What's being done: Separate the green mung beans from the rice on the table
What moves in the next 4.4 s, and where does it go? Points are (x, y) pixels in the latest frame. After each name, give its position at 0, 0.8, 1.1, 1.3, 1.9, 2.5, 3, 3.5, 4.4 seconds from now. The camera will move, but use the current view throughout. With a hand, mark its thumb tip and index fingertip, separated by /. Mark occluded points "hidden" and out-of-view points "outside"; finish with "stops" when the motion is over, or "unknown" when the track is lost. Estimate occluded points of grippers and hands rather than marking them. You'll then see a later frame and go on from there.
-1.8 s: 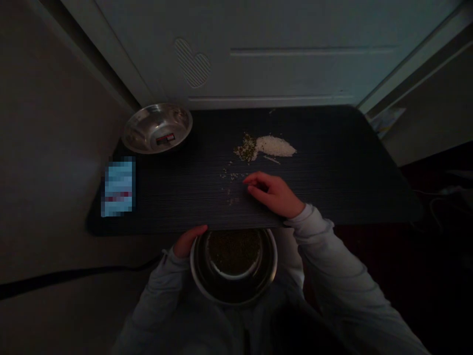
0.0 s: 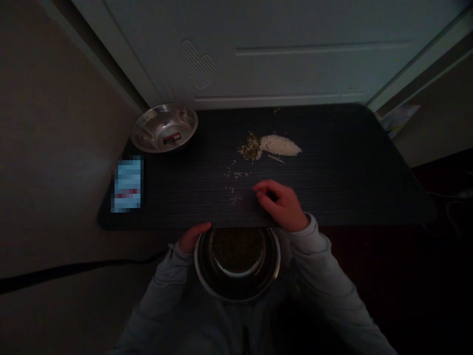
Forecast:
clear plastic scraper: (249, 198) (255, 185) (255, 186) (255, 185) (252, 190) (242, 204) (255, 181) (251, 186) (227, 200)
right hand: (259, 195)/(252, 192) (266, 185)/(259, 183) (265, 187)/(259, 185) (265, 186)/(259, 184) (263, 189)/(256, 187) (251, 200)/(245, 198) (267, 181)/(263, 176) (259, 185)/(255, 181) (237, 196)/(230, 193)

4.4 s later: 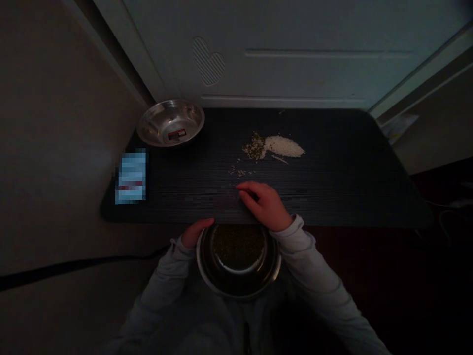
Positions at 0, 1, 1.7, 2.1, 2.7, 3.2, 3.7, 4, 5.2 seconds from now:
clear plastic scraper: (231, 197) (260, 177) (252, 166) (257, 165) (256, 170) (254, 172) (255, 173) stops
right hand: (241, 193)/(234, 190) (273, 175)/(270, 170) (264, 163)/(257, 160) (268, 164)/(261, 161) (267, 167)/(260, 167) (265, 169)/(258, 168) (266, 169)/(259, 170) stops

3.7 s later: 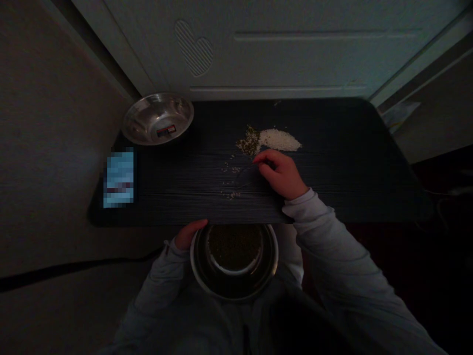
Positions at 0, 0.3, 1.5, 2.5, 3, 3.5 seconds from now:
clear plastic scraper: (249, 171) (249, 174) (251, 173) (249, 173) (247, 178) (246, 184)
right hand: (260, 165)/(253, 166) (260, 167)/(253, 168) (262, 168)/(255, 169) (260, 169)/(253, 169) (258, 173)/(251, 174) (254, 181)/(247, 179)

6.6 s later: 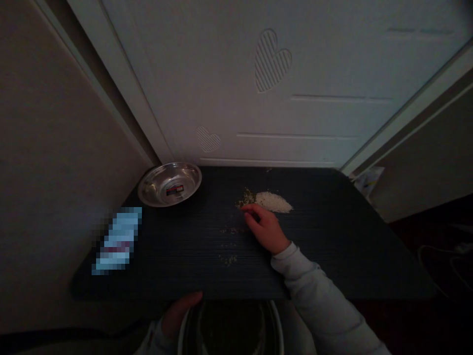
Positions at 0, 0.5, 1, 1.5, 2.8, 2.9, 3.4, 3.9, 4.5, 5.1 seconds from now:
steel bowl with mung beans: (231, 329) (232, 341) (232, 346) (229, 349) (232, 353) (232, 353) outside (230, 354) stops
clear plastic scraper: (237, 218) (236, 223) (234, 225) (232, 231) (227, 246) (228, 247) (227, 254) (227, 256) (227, 258) (230, 268)
small scatter of mung beans: (229, 245) (229, 245) (229, 245) (230, 246) (227, 253) (228, 254) (226, 257) (227, 257) (226, 258) (228, 252)
right hand: (246, 215)/(240, 211) (245, 219)/(238, 216) (243, 220)/(236, 217) (239, 228)/(231, 224) (231, 246)/(224, 243) (231, 246)/(224, 242) (232, 256)/(225, 251) (231, 258)/(225, 252) (232, 262)/(225, 256) (235, 271)/(230, 268)

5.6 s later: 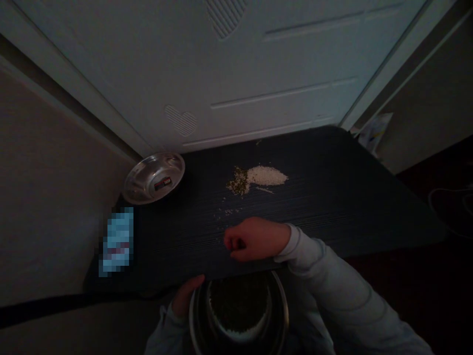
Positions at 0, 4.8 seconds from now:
steel bowl with mung beans: (239, 315) (233, 288)
clear plastic scraper: (228, 252) (269, 176)
left hand: (201, 285)/(198, 278) (212, 274)/(212, 275)
right hand: (234, 255)/(229, 251) (278, 179)/(278, 172)

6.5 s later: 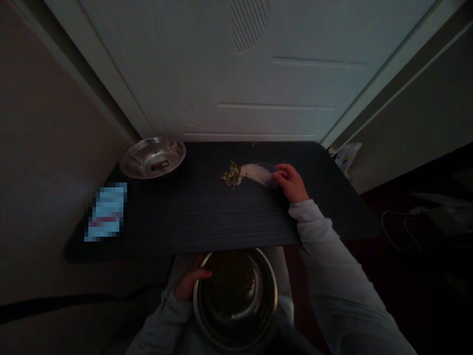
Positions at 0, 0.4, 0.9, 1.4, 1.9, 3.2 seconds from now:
steel bowl with mung beans: (235, 297) (226, 293) (228, 295) (229, 291) (230, 288) hidden
clear plastic scraper: (266, 174) (250, 175) (246, 174) (242, 171) (245, 171) (230, 178)
left hand: (211, 272)/(218, 250) (207, 265)/(208, 262) (201, 272)/(211, 255) unknown
right hand: (273, 174)/(275, 169) (257, 176)/(259, 172) (251, 177)/(253, 172) (249, 173)/(249, 168) (252, 174)/(250, 169) (237, 177)/(233, 171)

